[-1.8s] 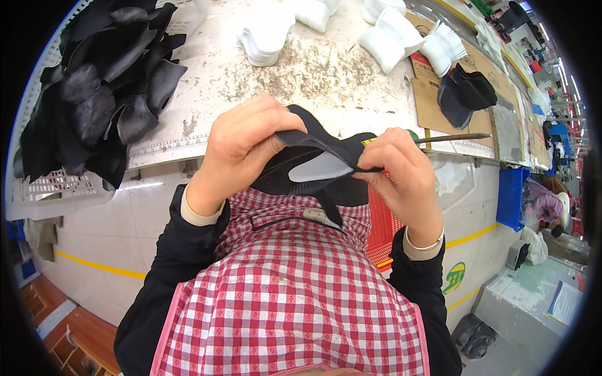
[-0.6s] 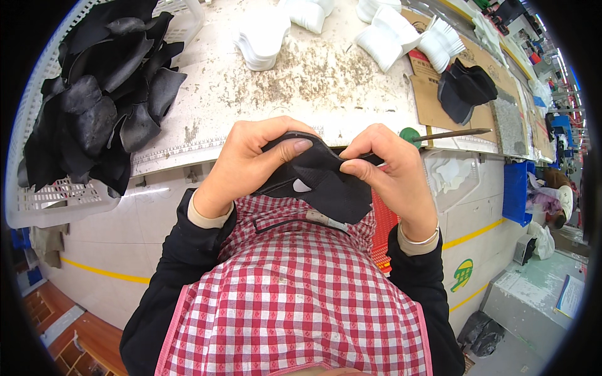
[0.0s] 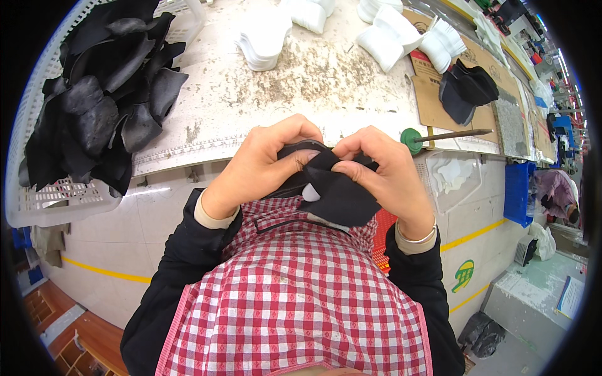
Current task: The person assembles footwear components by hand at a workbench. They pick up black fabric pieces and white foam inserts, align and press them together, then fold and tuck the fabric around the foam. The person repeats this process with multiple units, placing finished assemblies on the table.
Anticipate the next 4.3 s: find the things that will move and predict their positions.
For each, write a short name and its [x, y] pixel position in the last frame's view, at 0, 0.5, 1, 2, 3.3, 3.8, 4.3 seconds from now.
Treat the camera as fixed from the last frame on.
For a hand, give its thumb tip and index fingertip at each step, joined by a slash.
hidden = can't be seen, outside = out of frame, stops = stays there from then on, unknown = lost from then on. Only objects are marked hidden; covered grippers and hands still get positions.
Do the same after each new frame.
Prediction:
black fabric shoe piece with white foam insert: [329, 183] [328, 180] [329, 190] [326, 178] [347, 109] [339, 141] [310, 156]
left hand: [307, 156]/[315, 145] [316, 156]/[320, 150] [317, 164]/[319, 160] [316, 149]/[318, 154] [319, 138]/[322, 117] [313, 151]/[315, 135] [300, 156]/[302, 152]
right hand: [337, 169]/[342, 154] [334, 164]/[341, 154] [333, 171]/[340, 159] [336, 156]/[345, 149] [379, 127]/[364, 111] [345, 137]/[359, 122] [303, 141]/[306, 128]

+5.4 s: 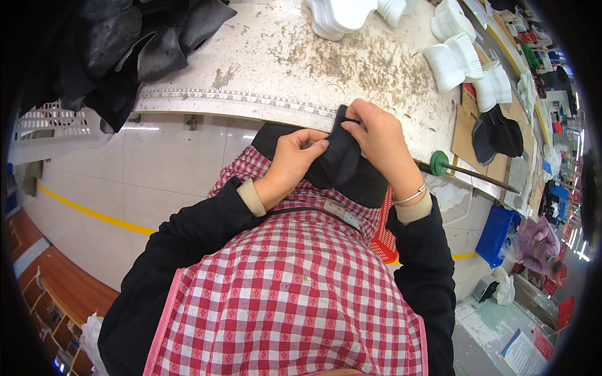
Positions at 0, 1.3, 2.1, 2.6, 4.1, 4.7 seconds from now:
black fabric shoe piece with white foam insert: [340, 152] [376, 105] [381, 118] [381, 149] [373, 152] [372, 171]
left hand: [328, 142]/[331, 139] [340, 106]/[347, 83] [352, 131]/[362, 111] [344, 132]/[347, 124] [364, 133]/[359, 114] [371, 148]/[377, 144]
right hand: [346, 125]/[354, 116] [397, 150]/[390, 125] [399, 140]/[394, 122] [392, 158]/[392, 144] [387, 163]/[389, 151] [399, 148]/[393, 140]

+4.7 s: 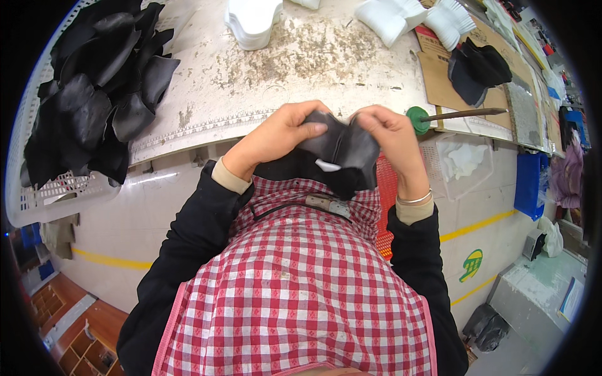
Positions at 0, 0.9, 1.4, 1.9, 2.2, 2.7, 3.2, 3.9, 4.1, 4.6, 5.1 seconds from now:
black fabric shoe piece with white foam insert: [339, 152] [335, 141] [338, 147] [346, 153] [347, 153] [343, 154] [343, 156] [344, 159] stops
left hand: [326, 130]/[333, 123] [317, 111]/[320, 103] [322, 116]/[326, 108] [341, 125]/[352, 118] [344, 131]/[355, 124] [341, 131]/[355, 122] [339, 147]/[351, 129] [347, 150]/[358, 128] [344, 144]/[353, 131] [340, 132]/[346, 129] [342, 131]/[346, 129]
right hand: [359, 119]/[353, 114] [359, 181]/[354, 168] [352, 158]/[346, 145] [370, 155]/[380, 140] [354, 148]/[361, 143] [351, 140]/[363, 139] [352, 136]/[362, 138] [350, 140]/[361, 140] [349, 140]/[360, 140] [357, 136]/[365, 135] [357, 136]/[365, 122]

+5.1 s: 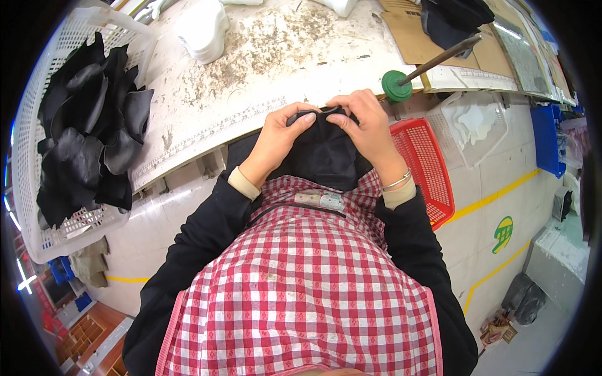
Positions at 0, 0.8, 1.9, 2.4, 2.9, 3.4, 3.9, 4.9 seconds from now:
black fabric shoe piece with white foam insert: [323, 149] [335, 173] [344, 164] [347, 168] [347, 172] [340, 172] [337, 179] [340, 182]
left hand: [314, 117]/[320, 114] [322, 147]/[325, 130] [341, 163]/[340, 124] [349, 168]/[341, 119] [344, 154]/[338, 116] [327, 155]/[307, 126] [317, 155]/[316, 159] [319, 146]/[328, 148]
right hand: [331, 118]/[335, 101] [331, 129]/[342, 127] [358, 183]/[358, 199] [356, 186]/[357, 201] [370, 158]/[365, 145] [346, 144]/[350, 116] [328, 149]/[328, 131] [333, 146]/[330, 140]

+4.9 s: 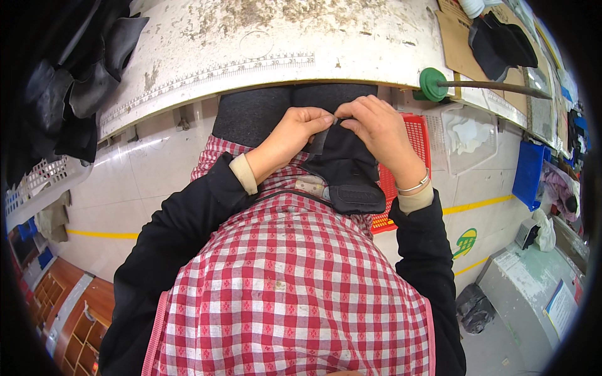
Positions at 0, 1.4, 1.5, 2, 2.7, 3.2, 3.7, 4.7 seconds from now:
black fabric shoe piece with white foam insert: [344, 164] [344, 162] [344, 163] [345, 161] [352, 153] [345, 147] [353, 142] [349, 131]
left hand: [329, 119]/[336, 124] [333, 116]/[340, 118] [334, 115]/[342, 115] [337, 118]/[341, 121] [328, 122]/[336, 125] [324, 111]/[319, 119] [336, 141]/[337, 135] [296, 140]/[330, 130]
right hand: [347, 124]/[346, 117] [348, 118]/[351, 112] [348, 116]/[352, 110] [346, 114]/[351, 105] [366, 123]/[372, 117] [366, 116]/[374, 115] [367, 109]/[376, 108] [394, 107]/[388, 110]

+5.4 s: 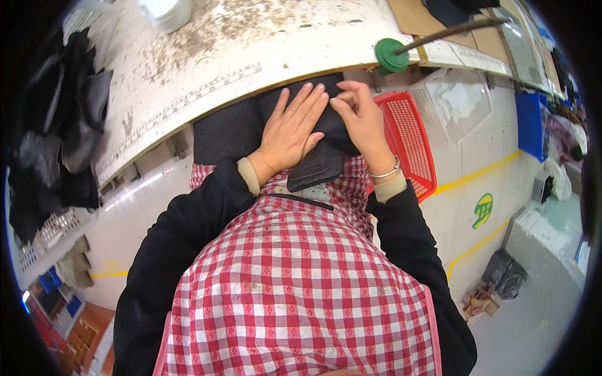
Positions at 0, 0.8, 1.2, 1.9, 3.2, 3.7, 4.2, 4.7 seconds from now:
black fabric shoe piece with white foam insert: [327, 141] [320, 150] [317, 150] [311, 157] [320, 157] [316, 157] [317, 144] [321, 148]
left hand: [323, 135]/[328, 96] [318, 116]/[324, 101] [323, 115]/[331, 107] [325, 110]/[318, 115] [331, 130]/[335, 113] [330, 121]/[331, 112] [322, 103]/[317, 95] [330, 119]/[338, 109]
right hand: [337, 102]/[343, 90] [341, 123]/[346, 118] [336, 116]/[344, 112] [337, 125]/[343, 127] [339, 124]/[350, 121] [337, 120]/[357, 105] [341, 139]/[343, 153] [334, 151]/[339, 160]

